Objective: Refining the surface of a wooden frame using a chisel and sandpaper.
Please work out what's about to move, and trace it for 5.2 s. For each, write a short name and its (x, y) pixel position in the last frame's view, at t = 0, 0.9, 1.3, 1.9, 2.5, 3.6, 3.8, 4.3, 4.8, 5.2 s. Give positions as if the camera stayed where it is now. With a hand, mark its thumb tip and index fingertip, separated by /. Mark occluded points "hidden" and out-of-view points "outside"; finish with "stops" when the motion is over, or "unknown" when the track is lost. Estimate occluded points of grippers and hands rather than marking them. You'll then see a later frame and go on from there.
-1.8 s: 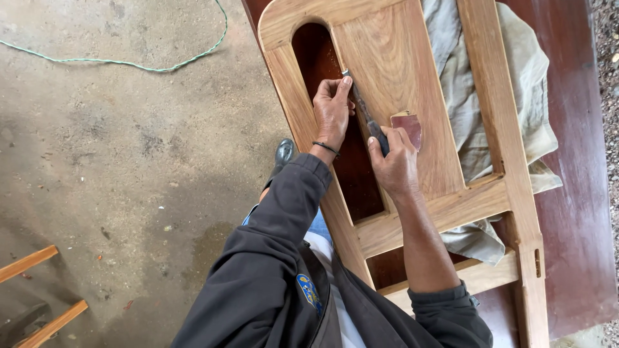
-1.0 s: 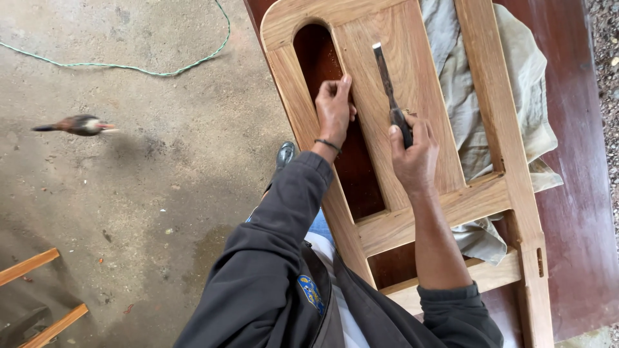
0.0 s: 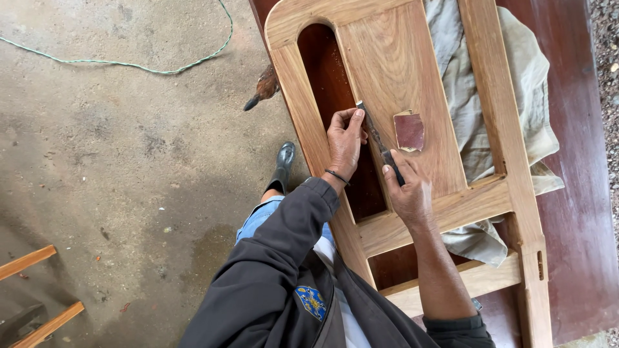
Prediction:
chisel with dark handle: (380, 144) (379, 142) (380, 143) (377, 136) (404, 144) (386, 167) (386, 166) (385, 164) (381, 156) (382, 157)
left hand: (359, 111)/(358, 112) (361, 108)/(359, 113) (361, 111)/(360, 116) (357, 103)/(357, 110) (368, 132)/(364, 137) (366, 132)/(364, 133) (366, 132)/(364, 134) (366, 129)/(365, 132) (363, 121)/(362, 125) (363, 121)/(362, 126)
right hand: (385, 166)/(391, 150) (384, 163)/(391, 147) (385, 165)/(392, 150) (383, 158)/(389, 143) (409, 168)/(416, 152) (392, 190)/(399, 175) (391, 190)/(399, 175) (390, 187)/(398, 172) (388, 178)/(396, 164) (388, 180)/(396, 166)

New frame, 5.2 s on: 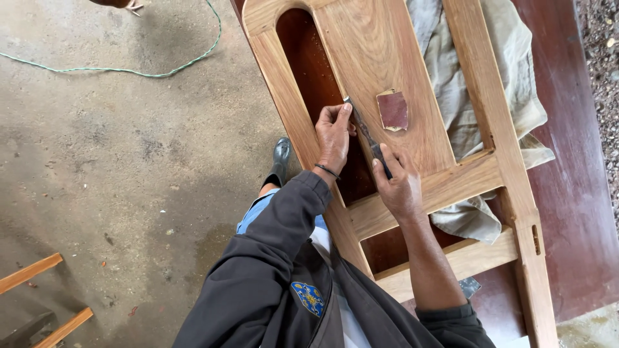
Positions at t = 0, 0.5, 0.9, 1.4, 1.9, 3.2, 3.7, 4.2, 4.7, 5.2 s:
chisel with dark handle: (368, 138) (364, 126) (379, 129) (365, 127) (364, 123) (364, 126) (362, 121) (369, 93) (397, 138) (396, 141)
left hand: (348, 104)/(348, 109) (344, 94)/(344, 101) (339, 84)/(341, 94) (342, 94)/(342, 97) (341, 88)/(341, 94) (343, 90)/(343, 97) (342, 86)/(342, 93) (335, 66)/(337, 82) (361, 139)/(359, 145) (339, 76)/(336, 85)
right hand: (375, 160)/(382, 145) (371, 149)/(378, 132) (385, 155)/(393, 139) (370, 149)/(377, 132) (370, 145)/(376, 128) (370, 148)/(376, 132) (368, 144)/(375, 127) (376, 121)/(383, 103) (403, 164)/(411, 149) (402, 164)/(408, 149)

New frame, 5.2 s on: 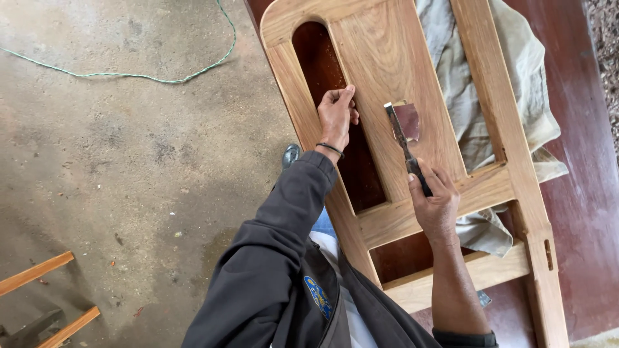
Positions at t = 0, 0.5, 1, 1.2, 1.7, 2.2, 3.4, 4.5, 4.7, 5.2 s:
chisel with dark handle: (407, 151) (395, 132) (366, 93) (358, 84) (352, 70) (352, 67) (391, 114) (289, 126) (284, 133) (285, 132)
maroon sandpaper piece: (406, 122) (406, 122) (406, 122) (406, 122) (406, 122) (406, 122) (406, 122) (360, 121) (363, 126) (357, 117)
left hand: (352, 86)/(348, 95) (335, 38)/(332, 46) (336, 53)/(336, 54) (336, 54)/(337, 55) (334, 40)/(334, 45) (333, 35)/(333, 43) (353, 89)/(350, 98) (312, 121)/(292, 120) (308, 113)/(281, 107) (308, 116)/(288, 112)
right hand: (413, 174)/(420, 159) (401, 157)/(408, 141) (372, 118)/(378, 102) (363, 105)/(369, 87) (357, 91)/(364, 74) (358, 89)/(364, 73) (395, 140)/(403, 124) (355, 108)/(363, 109) (358, 112)/(365, 114) (351, 102)/(361, 104)

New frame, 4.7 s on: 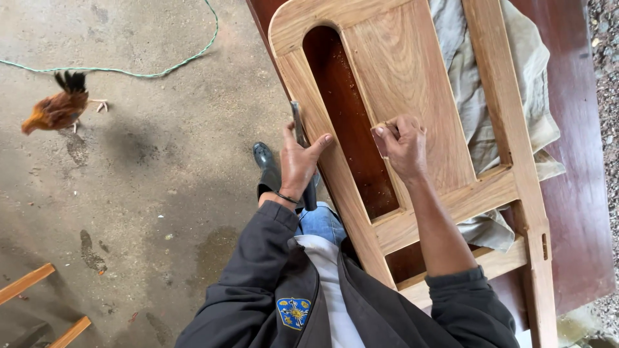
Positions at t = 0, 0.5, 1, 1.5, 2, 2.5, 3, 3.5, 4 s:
maroon sandpaper piece: (381, 141) (373, 130) (372, 129) (368, 115) (354, 76) (355, 87) (345, 50) (345, 58) (373, 116)
right hand: (378, 129)/(385, 130) (370, 117)/(380, 119) (372, 112)/(383, 118) (366, 103)/(376, 107) (351, 58)/(362, 61) (353, 72)/(365, 79) (341, 32)/(354, 39) (344, 41)/(359, 51) (371, 104)/(382, 110)

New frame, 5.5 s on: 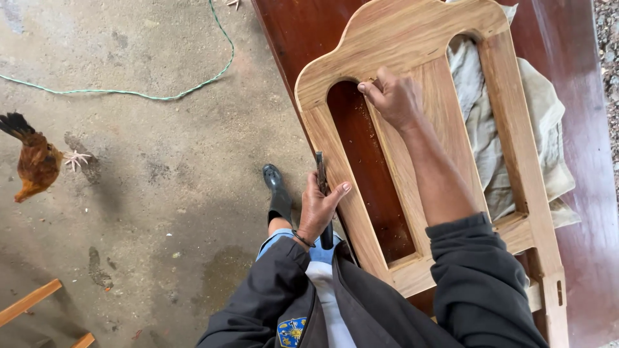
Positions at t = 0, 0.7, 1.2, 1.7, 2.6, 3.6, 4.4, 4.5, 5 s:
right hand: (362, 84)/(381, 93) (377, 134)/(393, 145) (377, 121)/(388, 134) (375, 103)/(387, 115) (371, 120)/(396, 127) (385, 125)/(397, 133) (366, 108)/(384, 129) (367, 89)/(380, 105) (360, 94)/(380, 112)

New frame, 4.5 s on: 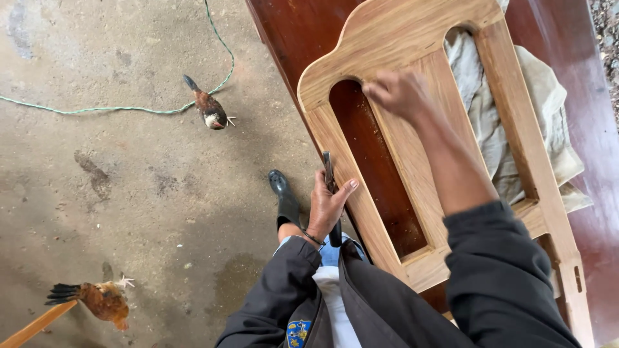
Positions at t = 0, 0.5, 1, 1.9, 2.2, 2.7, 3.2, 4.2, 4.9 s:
left hand: (355, 179)/(336, 164) (360, 184)/(340, 179) (358, 177)/(337, 172) (356, 180)/(337, 177) (355, 181)/(336, 177) (355, 181)/(336, 176) (357, 178)/(336, 172) (351, 179)/(338, 164) (360, 179)/(339, 176)
right hand: (367, 83)/(380, 98) (359, 89)/(380, 105) (384, 146)/(399, 149) (379, 129)/(391, 144) (373, 123)/(390, 132) (382, 135)/(395, 146) (372, 111)/(382, 128) (367, 91)/(379, 108) (400, 178)/(416, 186)

